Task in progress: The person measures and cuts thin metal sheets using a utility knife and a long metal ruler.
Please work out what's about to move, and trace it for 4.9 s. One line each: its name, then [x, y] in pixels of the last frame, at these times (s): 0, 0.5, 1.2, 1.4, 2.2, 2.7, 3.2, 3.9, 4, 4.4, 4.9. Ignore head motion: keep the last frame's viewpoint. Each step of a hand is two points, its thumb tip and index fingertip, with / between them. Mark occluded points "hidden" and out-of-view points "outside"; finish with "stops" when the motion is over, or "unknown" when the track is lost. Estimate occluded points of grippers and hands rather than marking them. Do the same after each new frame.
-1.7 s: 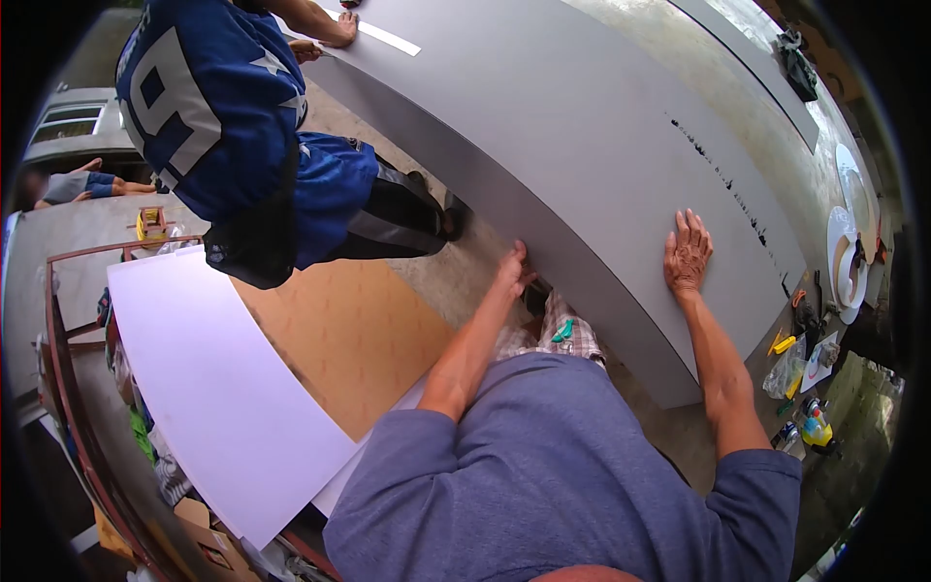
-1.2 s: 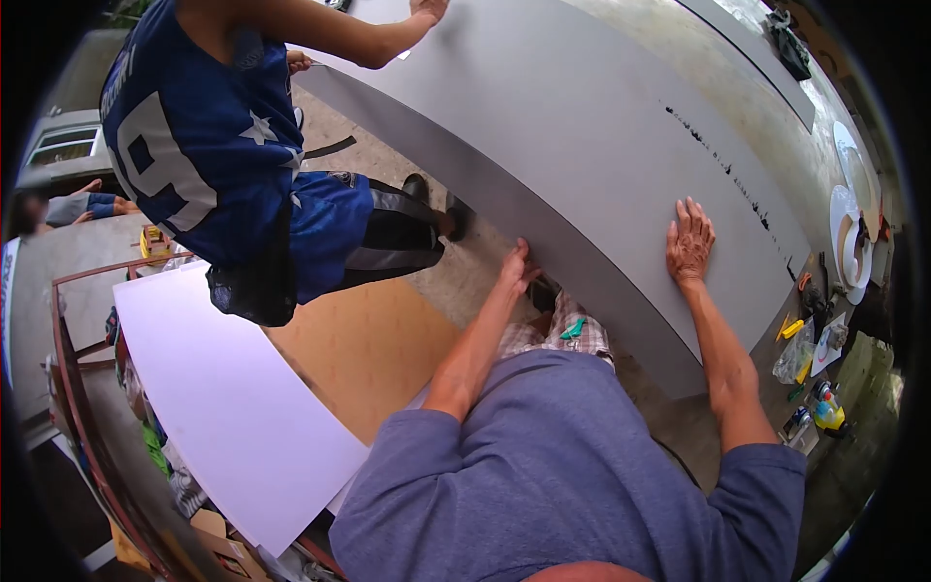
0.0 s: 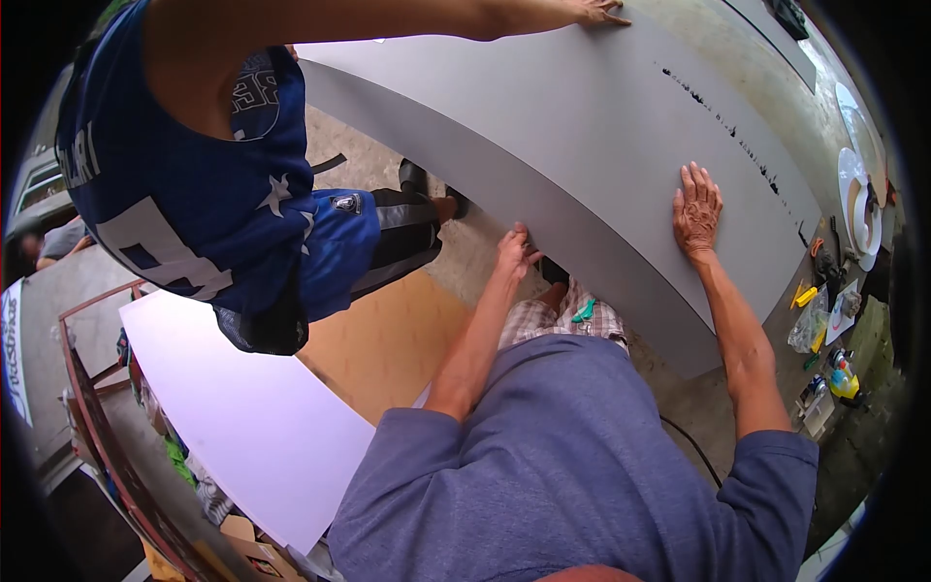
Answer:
long grey metal sheet strip: [492, 175] [492, 174] [499, 183] [512, 189] [497, 179] [491, 174] [483, 169] [487, 162] [487, 162] [459, 155] [457, 148]
metal utility knife: hidden hidden hidden hidden [324, 79] [324, 79] [333, 43] [596, 119] [601, 131] [599, 120] [568, 112]
left hand: [522, 221]/[528, 226] [519, 219]/[528, 222] [514, 229]/[518, 223] [518, 227]/[520, 225] [537, 222]/[540, 223] [539, 222]/[544, 224] [533, 225]/[543, 229] [519, 222]/[526, 227] [517, 221]/[524, 227] [494, 209]/[507, 219] [478, 183]/[498, 189]
right hand: [682, 192]/[685, 166] [681, 192]/[685, 167] [679, 193]/[685, 168] [679, 194]/[685, 169] [435, 174]/[443, 169] [456, 97]/[455, 117] [416, 32]/[401, 36] [599, 124]/[598, 115] [598, 138]/[599, 133] [605, 129]/[608, 127] [602, 124]/[599, 120]

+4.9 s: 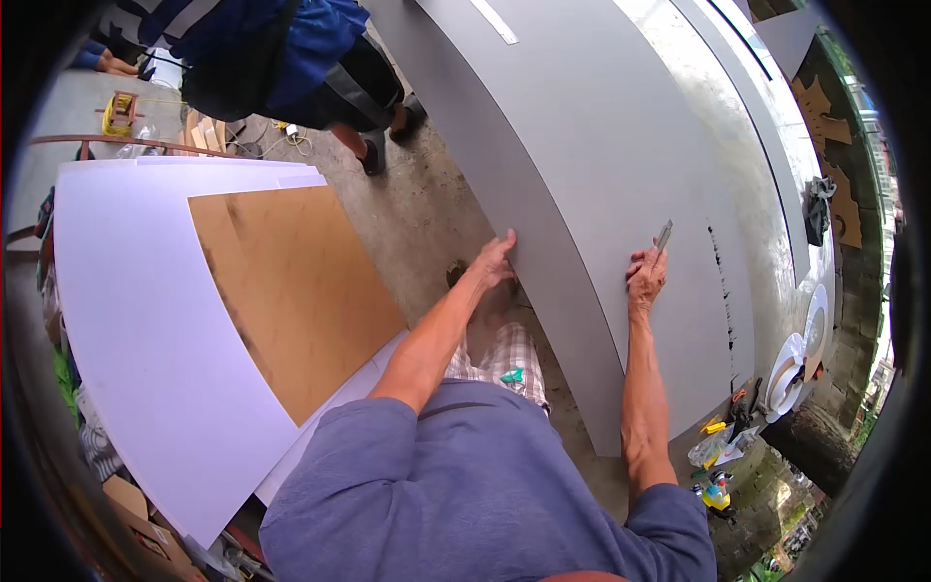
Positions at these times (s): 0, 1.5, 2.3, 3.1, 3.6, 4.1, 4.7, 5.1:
long grey metal sheet strip: [509, 182] [498, 137] [506, 133] [507, 132] [526, 159] [503, 163] stops
metal utility knife: [660, 244] [358, 9] [344, 12] [322, 0] [415, 14] [485, 67] [604, 133] [624, 173]
left hand: [514, 227]/[521, 238] [455, 150]/[465, 155] [455, 149]/[469, 156] [465, 149]/[478, 153] [488, 142]/[498, 150] [504, 117]/[527, 114] [581, 178]/[589, 168] [602, 203]/[605, 196]
right hand: [654, 248]/[649, 239] [431, 20]/[448, 25] [417, 15]/[434, 15] outside/[410, 14] [477, 39]/[486, 50] [521, 119]/[528, 126] [597, 183]/[599, 180] [607, 206]/[612, 207]

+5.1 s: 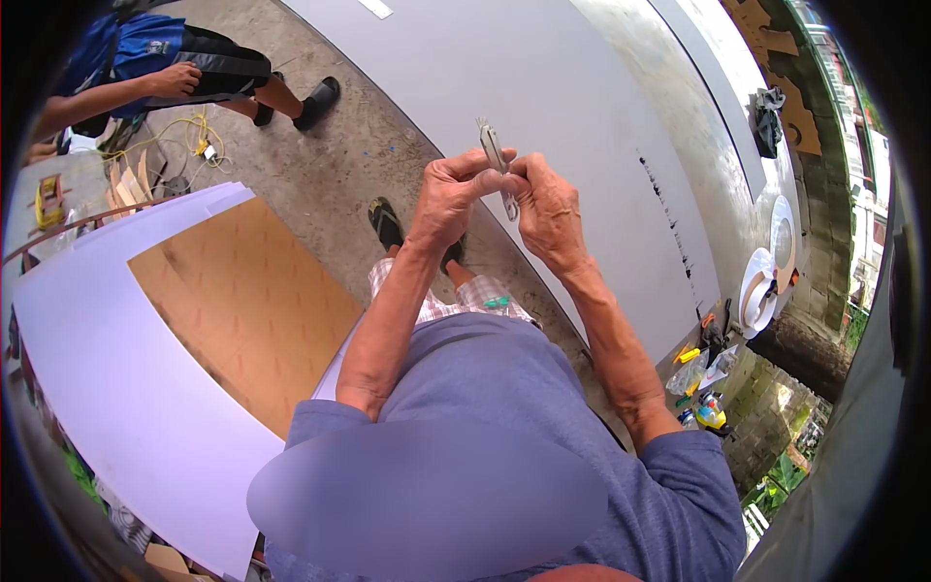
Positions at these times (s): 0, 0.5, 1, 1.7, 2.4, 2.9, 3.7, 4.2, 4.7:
long grey metal sheet strip: [419, 132] [419, 132] [419, 132] [419, 132] [419, 132] [429, 110] [412, 106] [401, 104] [397, 90]
metal utility knife: [496, 160] [504, 172] [504, 158] [519, 166] [449, 133] [429, 99] [308, 17] [303, 19] [290, 9]
left hand: [502, 176]/[507, 165] [496, 179]/[514, 175] [501, 169]/[517, 165] [514, 185]/[520, 158] [451, 139]/[450, 129] [377, 91]/[394, 97] [344, 110]/[359, 107] [335, 120]/[343, 124] [315, 93]/[331, 90]
right hand: [508, 177]/[515, 176] [515, 197]/[521, 194] [513, 184]/[521, 176] [519, 167]/[505, 175] [457, 151]/[454, 141] [427, 106]/[432, 102] [312, 24]/[323, 19] [309, 20]/[316, 17] [293, 21]/[304, 13]

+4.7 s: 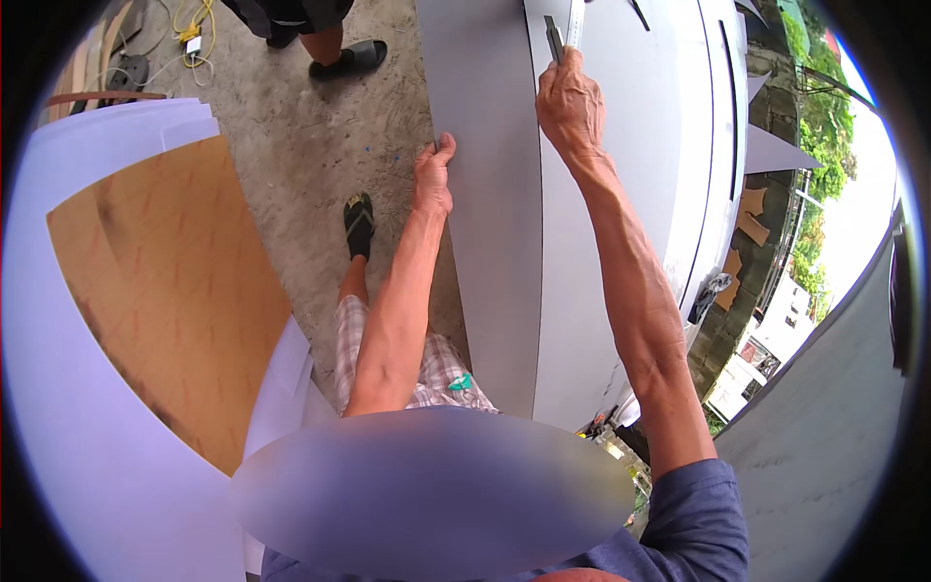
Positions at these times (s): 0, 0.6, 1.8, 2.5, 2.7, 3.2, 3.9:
long grey metal sheet strip: [489, 153] [489, 152] [498, 163] [490, 176] [487, 180] [477, 206] [475, 278]
metal utility knife: [556, 42] [538, 43] [535, 76] [548, 222] [548, 243] [547, 337] [548, 346]
left hand: [447, 131]/[457, 133] [446, 132]/[458, 136] [446, 130]/[459, 133] [449, 126]/[459, 130] [448, 124]/[455, 125] [452, 127]/[471, 131] [474, 265]/[473, 253]
right hand: [549, 65]/[560, 64] [542, 70]/[550, 65] [537, 109]/[549, 84] [550, 264]/[561, 227] [548, 280]/[558, 255] [544, 366]/[554, 346] [548, 367]/[556, 346]

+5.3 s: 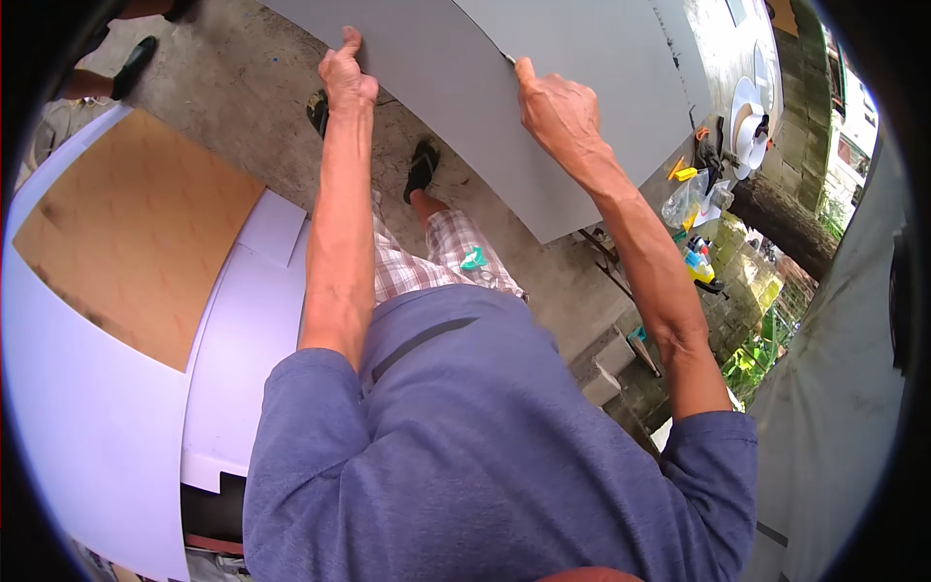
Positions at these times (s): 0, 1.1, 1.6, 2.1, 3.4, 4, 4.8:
long grey metal sheet strip: [400, 44] [401, 73] [377, 98] [319, 2] outside outside hidden
metal utility knife: [511, 60] [593, 196] [604, 307] [650, 225] [593, 115] [605, 82] hidden
left hand: [355, 30]/[354, 28] [323, 27]/[330, 18] [302, 49]/[314, 42] [310, 38]/[319, 31] [331, 29]/[335, 29] outside unknown
right hand: [533, 86]/[532, 77] [602, 218]/[602, 201] [608, 312]/[606, 317] [654, 234]/[643, 234] [574, 118]/[588, 127] [587, 82]/[595, 98] unknown

